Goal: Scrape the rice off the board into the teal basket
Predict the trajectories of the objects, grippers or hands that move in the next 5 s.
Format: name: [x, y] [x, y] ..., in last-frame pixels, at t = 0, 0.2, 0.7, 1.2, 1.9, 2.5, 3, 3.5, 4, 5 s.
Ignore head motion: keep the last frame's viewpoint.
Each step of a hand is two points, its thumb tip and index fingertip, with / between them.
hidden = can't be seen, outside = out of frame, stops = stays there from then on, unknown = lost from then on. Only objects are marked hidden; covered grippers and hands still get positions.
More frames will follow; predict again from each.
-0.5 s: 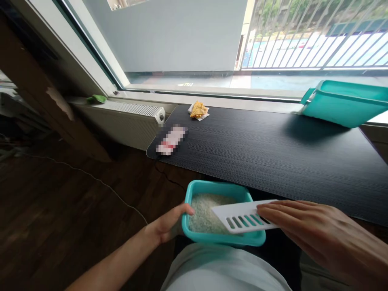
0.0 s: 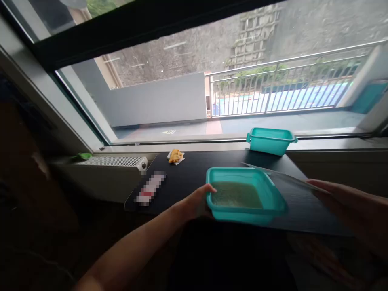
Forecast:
teal plastic basket: [244, 195] [271, 169] [279, 159] stops
white slotted plastic scraper: [272, 180] [293, 158] [295, 159] [302, 159] [237, 152] [203, 149] [207, 150] stops
crumpled yellow cloth: [176, 156] [176, 156] [176, 156] [176, 156] [176, 156] [178, 155] [194, 163] [190, 172] [172, 190] [174, 160]
white tissue wipe: [179, 161] [179, 161] [179, 161] [179, 161] [179, 161] [181, 158] [200, 158] [211, 156] [177, 155] [182, 178]
left hand: [215, 190]/[222, 195] [252, 160]/[253, 166] [262, 151]/[259, 135] [271, 146]/[267, 142] [208, 151]/[209, 151] [180, 162]/[178, 155] [199, 158]/[201, 161] [188, 171]/[190, 169] [163, 184]/[165, 183] [181, 222]/[189, 224]

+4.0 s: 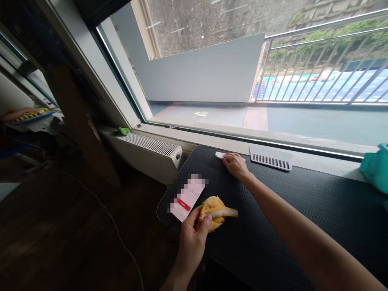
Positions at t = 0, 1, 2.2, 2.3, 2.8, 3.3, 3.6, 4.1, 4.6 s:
white slotted plastic scraper: [271, 158] [271, 158] [271, 158] [271, 158] [271, 158] [271, 158] [275, 160] [283, 163] [283, 163]
crumpled yellow cloth: [215, 213] [219, 164] stops
white tissue wipe: [221, 156] [235, 203] outside outside hidden [312, 202] [338, 187] [305, 230] [321, 247]
left hand: [209, 209]/[209, 202] [225, 265]/[242, 285] outside outside [253, 168]/[250, 159] [270, 172]/[268, 164] [277, 170]/[275, 163] outside outside
right hand: [218, 160]/[220, 155] [236, 200]/[236, 192] outside/[350, 279] outside outside [293, 209]/[297, 196] [300, 188]/[305, 179] [304, 264]/[304, 241] [293, 256]/[298, 239]

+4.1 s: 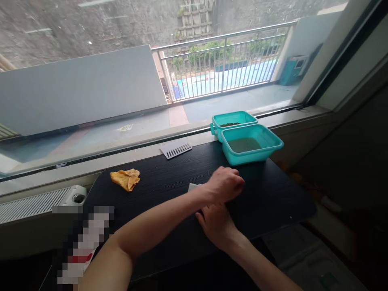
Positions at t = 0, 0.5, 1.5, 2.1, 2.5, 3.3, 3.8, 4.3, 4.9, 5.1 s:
white tissue wipe: [195, 190] [202, 194] [204, 195] [269, 181] [205, 154] [209, 171] [241, 187] [276, 193] [240, 201] [279, 182]
left hand: [238, 186]/[240, 186] [289, 217]/[288, 219] [233, 140]/[231, 140] [191, 153]/[190, 146] [177, 158]/[174, 153] [175, 149]/[177, 150] [223, 183]/[222, 181] [218, 178]/[218, 175] [213, 180]/[213, 177] [203, 177]/[204, 175]
right hand: [200, 213]/[197, 197] [193, 213]/[193, 200] [193, 215]/[193, 197] [245, 196]/[246, 181] [193, 168]/[194, 159] [204, 189]/[201, 176] [238, 199]/[236, 186] [254, 205]/[252, 194] [239, 215]/[238, 203] [248, 195]/[249, 184]

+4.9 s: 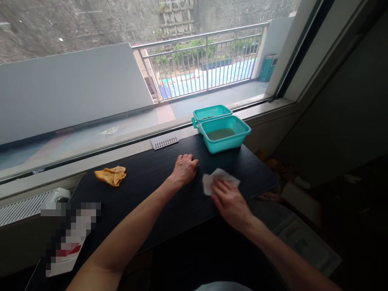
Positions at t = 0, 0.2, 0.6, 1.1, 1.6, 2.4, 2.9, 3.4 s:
crumpled yellow cloth: [111, 175] [111, 175] [111, 175] [111, 175] [111, 175] [111, 175] [111, 175] [119, 176]
white tissue wipe: [219, 181] [250, 161] [238, 178] [258, 174] [234, 174] [192, 153] [190, 165] [165, 169]
left hand: [196, 166]/[197, 165] [187, 165]/[188, 163] [186, 175]/[188, 173] [189, 186]/[191, 181] [199, 178]/[199, 176] [169, 192]/[173, 184] [156, 170]/[159, 164] [126, 172]/[123, 168]
right hand: [219, 193]/[217, 183] [226, 176]/[227, 167] [230, 189]/[224, 182] [247, 189]/[238, 180] [234, 183]/[226, 179] [184, 171]/[183, 162] [185, 178]/[183, 168] [164, 176]/[163, 166]

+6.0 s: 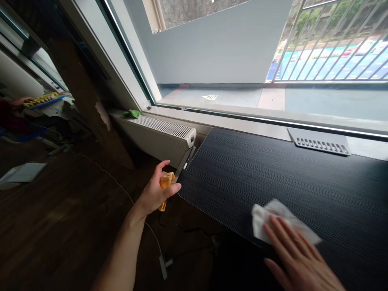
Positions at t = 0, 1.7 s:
crumpled yellow cloth: [166, 185] [192, 174]
smartphone with lit screen: [184, 166] [216, 173]
left hand: [179, 182]/[170, 161] [194, 163]/[180, 151]

